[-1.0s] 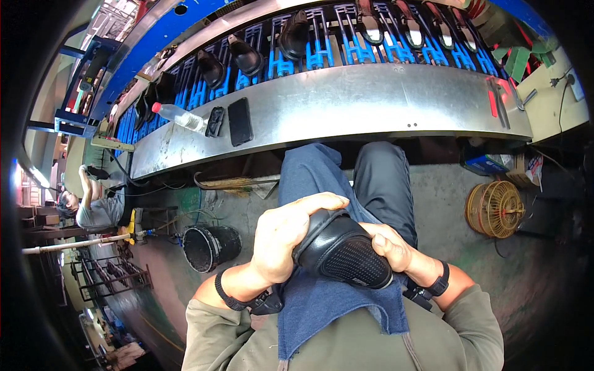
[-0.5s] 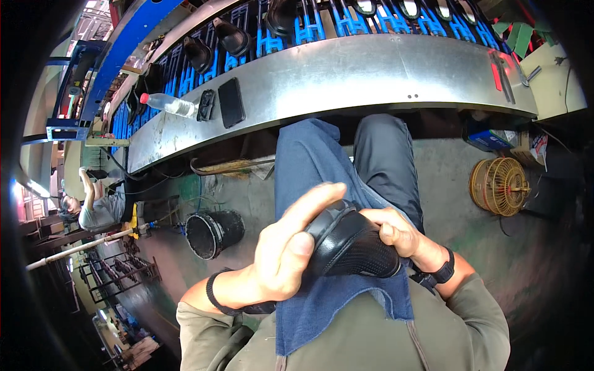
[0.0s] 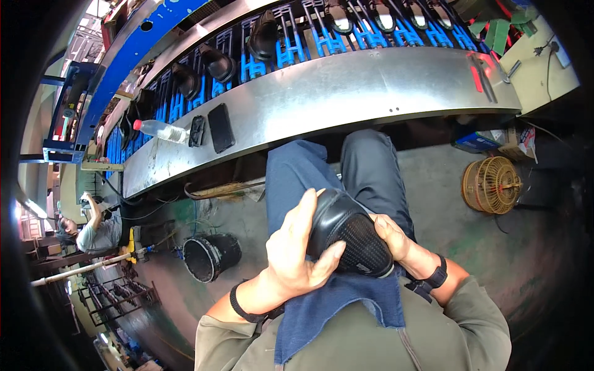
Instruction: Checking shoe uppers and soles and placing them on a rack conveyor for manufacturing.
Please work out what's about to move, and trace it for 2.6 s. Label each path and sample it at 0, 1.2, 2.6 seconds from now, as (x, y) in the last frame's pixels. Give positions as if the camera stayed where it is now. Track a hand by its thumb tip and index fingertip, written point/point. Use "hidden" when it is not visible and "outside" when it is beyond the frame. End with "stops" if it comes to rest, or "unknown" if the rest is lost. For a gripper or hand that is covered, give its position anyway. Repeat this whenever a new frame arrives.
black shoe with mesh upper: (348, 235) (368, 216) (295, 241)
left hand: (341, 245)/(319, 196) (353, 261)/(348, 186) (257, 211)/(311, 180)
right hand: (375, 224)/(343, 231) (401, 198)/(357, 194) (314, 246)/(290, 197)

